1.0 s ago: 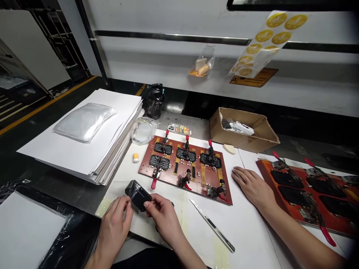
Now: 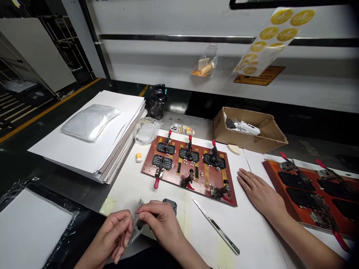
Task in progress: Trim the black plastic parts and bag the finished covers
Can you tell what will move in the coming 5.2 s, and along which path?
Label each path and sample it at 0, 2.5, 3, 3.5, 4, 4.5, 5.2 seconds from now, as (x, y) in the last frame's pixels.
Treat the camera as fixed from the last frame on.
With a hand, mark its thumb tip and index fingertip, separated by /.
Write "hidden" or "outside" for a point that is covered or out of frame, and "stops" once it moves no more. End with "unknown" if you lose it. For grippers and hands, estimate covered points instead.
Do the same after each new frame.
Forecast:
black plastic cover: (140, 217) (26, 198) stops
small clear plastic bag: (136, 223) (26, 201) stops
small clear plastic bag: hidden hidden (144, 134) (135, 137) (143, 209) (146, 212) (149, 206)
right hand: (140, 210)/(134, 214) (142, 138)/(145, 134) (142, 139)/(146, 135) (136, 137)/(141, 139) (153, 191)/(151, 206) (153, 208)/(154, 212) (155, 201)/(156, 210)

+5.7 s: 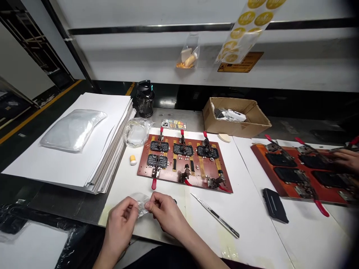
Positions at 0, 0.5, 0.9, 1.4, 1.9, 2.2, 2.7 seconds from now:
black plastic cover: (167, 213) (167, 213) (167, 213) (168, 225) (145, 212) (146, 202) (152, 232)
small clear plastic bag: (140, 205) (136, 209) (129, 206) (135, 203) (130, 197) (134, 199) (147, 218)
left hand: (138, 204)/(138, 213) (134, 199)/(134, 203) (131, 212)/(131, 211) (135, 199)/(135, 207) (130, 199)/(130, 207) (141, 212)/(143, 218) (152, 232)/(156, 243)
right hand: (145, 202)/(152, 211) (151, 212)/(154, 215) (141, 212)/(142, 210) (175, 221)/(173, 211) (152, 219)/(154, 229) (151, 211)/(155, 225) (149, 234)/(145, 222)

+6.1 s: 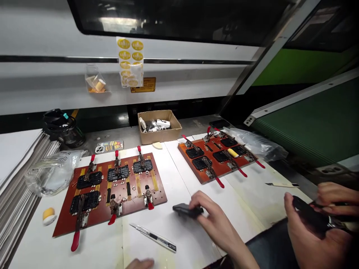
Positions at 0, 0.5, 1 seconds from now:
black plastic cover: (188, 211) (166, 264) (188, 179)
right hand: (195, 212)/(191, 212) (181, 262)/outside (192, 180)/(191, 179)

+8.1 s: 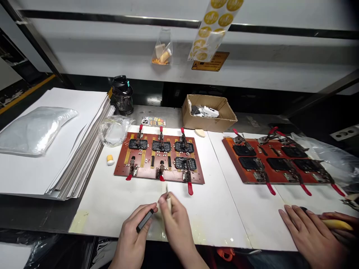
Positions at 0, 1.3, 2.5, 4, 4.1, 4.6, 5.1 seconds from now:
black plastic cover: (145, 220) (144, 217) (147, 223) (137, 210) stops
silver utility knife: (169, 202) (142, 229) (164, 212) (183, 205) stops
small yellow and white sponge: (110, 159) (110, 159) (110, 159) (110, 172) (125, 204) (153, 205) (140, 218)
left hand: (151, 216)/(157, 206) (152, 214)/(157, 203) (149, 218)/(159, 206) (117, 175)/(111, 165) (125, 205)/(124, 193) (141, 223)/(142, 193) (140, 222)/(139, 191)
right hand: (162, 199)/(161, 206) (143, 230)/(142, 236) (153, 205)/(154, 211) (166, 212)/(162, 209) (150, 223)/(147, 220) (153, 208)/(151, 204) (150, 220)/(140, 212)

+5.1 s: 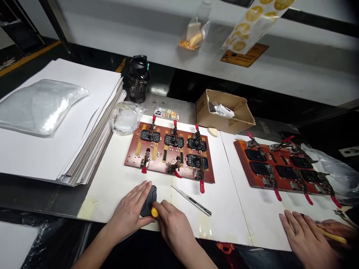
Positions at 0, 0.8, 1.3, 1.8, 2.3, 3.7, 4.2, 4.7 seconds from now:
small yellow and white sponge: (155, 212) (160, 226) (152, 194) (157, 197) (157, 203) (161, 224) (163, 222) (159, 218)
right hand: (161, 213)/(151, 204) (165, 220)/(154, 215) (154, 199)/(151, 195) (158, 202)/(156, 194) (158, 205)/(153, 198) (163, 220)/(156, 214) (166, 219)/(158, 213) (160, 215)/(155, 209)

